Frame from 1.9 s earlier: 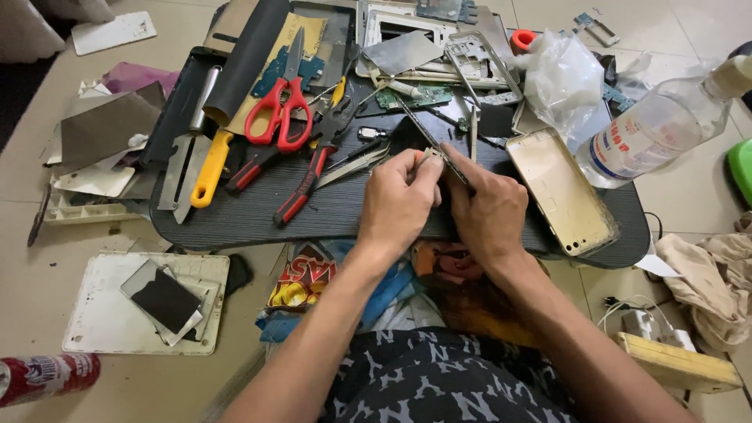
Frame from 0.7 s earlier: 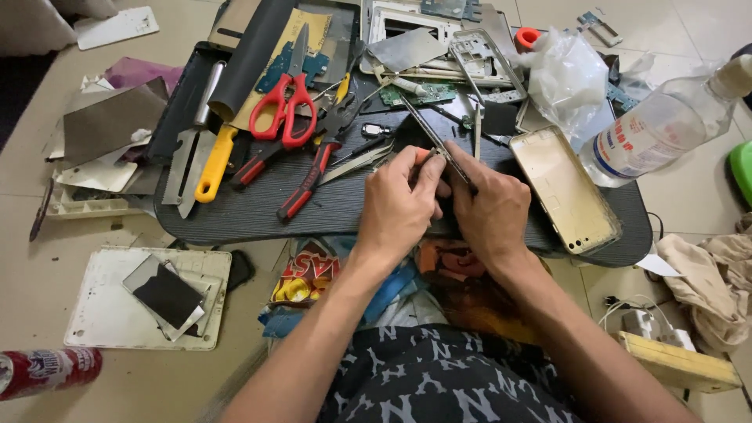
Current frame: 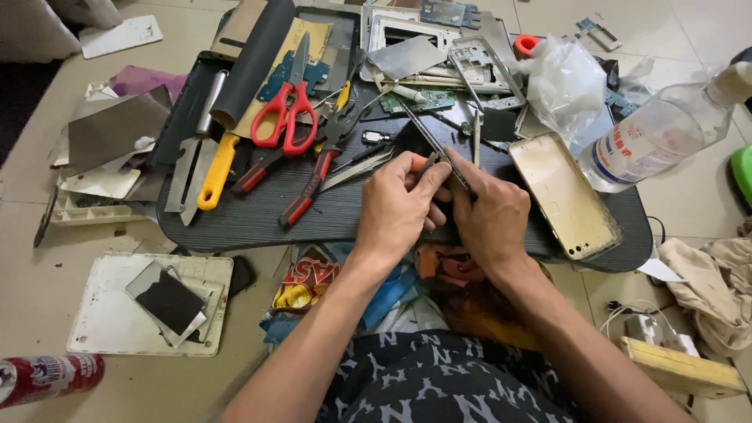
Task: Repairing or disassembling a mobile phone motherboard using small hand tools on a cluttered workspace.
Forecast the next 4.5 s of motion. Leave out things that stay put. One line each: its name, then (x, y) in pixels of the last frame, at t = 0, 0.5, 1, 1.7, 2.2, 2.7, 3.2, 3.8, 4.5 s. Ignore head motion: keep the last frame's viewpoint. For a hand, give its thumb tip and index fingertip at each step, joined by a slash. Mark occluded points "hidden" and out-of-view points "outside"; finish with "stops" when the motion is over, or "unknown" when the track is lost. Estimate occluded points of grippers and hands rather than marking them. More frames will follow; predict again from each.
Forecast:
left hand: (445, 169)/(442, 182) (430, 156)/(437, 185) (434, 163)/(437, 178) (436, 173)/(438, 191) (434, 176)/(438, 193) (432, 176)/(435, 195) (436, 178)/(435, 196) (437, 176)/(439, 195) (438, 182)/(437, 200)

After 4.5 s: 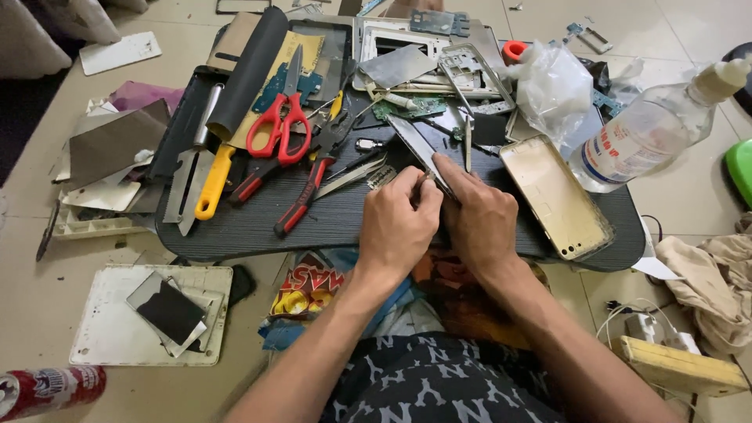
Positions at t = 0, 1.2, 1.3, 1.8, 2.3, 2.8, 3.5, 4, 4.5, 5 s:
left hand: (430, 185)/(429, 203) (432, 179)/(434, 196) (436, 186)/(441, 201) (428, 175)/(433, 191) (429, 178)/(431, 190) (431, 183)/(432, 196) (424, 175)/(425, 187) stops

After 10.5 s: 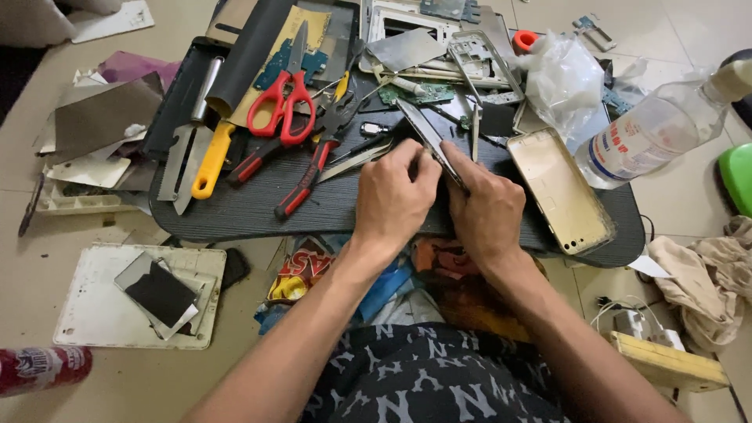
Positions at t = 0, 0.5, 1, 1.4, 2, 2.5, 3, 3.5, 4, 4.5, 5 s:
metal tweezers: (353, 162) (353, 162) (353, 162) (353, 162) (353, 162) (353, 162) (353, 162) (353, 162) (353, 162) (366, 155) (378, 149)
left hand: (426, 154)/(426, 175) (417, 145)/(417, 168) (421, 147)/(421, 165) (421, 149)/(422, 169) (421, 151)/(422, 173) (422, 145)/(422, 170) (422, 149)/(421, 169) (421, 147)/(420, 171) (417, 148)/(422, 166) (379, 139)/(363, 137) (367, 142)/(361, 135)

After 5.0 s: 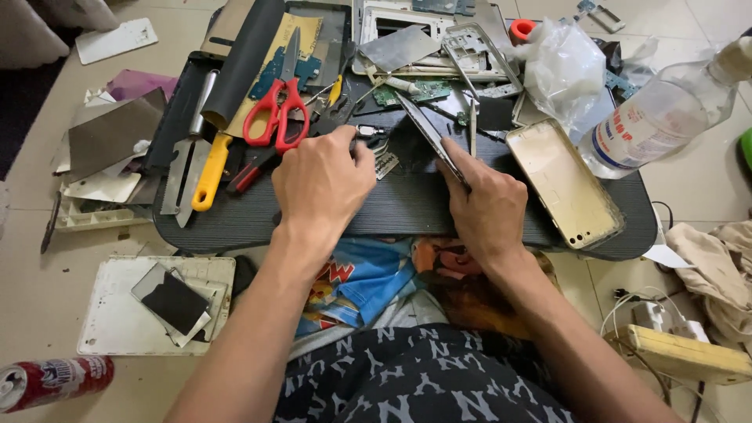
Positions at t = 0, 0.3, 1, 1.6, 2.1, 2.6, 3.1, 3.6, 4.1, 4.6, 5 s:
razor blade: (385, 166) (385, 166) (383, 163) (382, 162) (391, 148) (402, 131) (410, 137) (406, 129) stops
metal tweezers: (365, 155) (374, 150) (365, 165) (364, 138) (346, 160) (322, 189) stops
left hand: (358, 148)/(354, 140) (350, 145)/(350, 133) (381, 161)/(375, 161) (379, 174)/(365, 162) (374, 170)/(376, 161) (401, 145)/(410, 150) (411, 147)/(414, 160) (405, 138)/(412, 152) (408, 147)/(411, 165) (404, 138)/(413, 153) (404, 143)/(410, 161)

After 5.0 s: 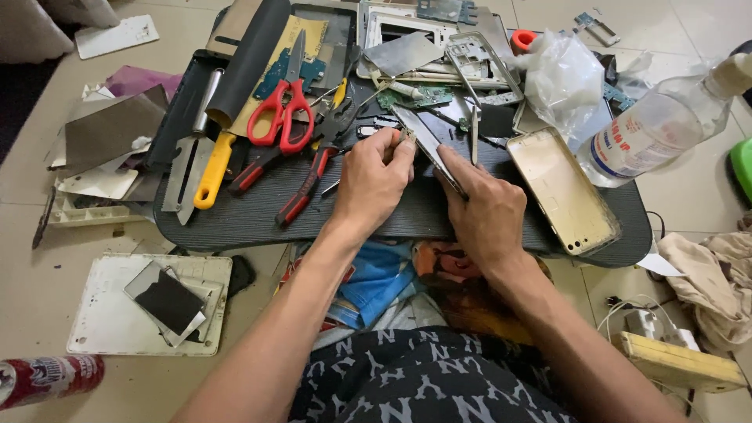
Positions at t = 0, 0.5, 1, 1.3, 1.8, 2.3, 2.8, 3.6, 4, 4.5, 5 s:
razor blade: (408, 136) (402, 130) (404, 135) (405, 140) (400, 137) (416, 156) (400, 143) stops
left hand: (407, 146)/(413, 164) (405, 141)/(412, 161) (405, 145)/(411, 158) (409, 152)/(412, 170) (405, 147)/(413, 162) (416, 167)/(423, 179) (404, 151)/(406, 170) stops

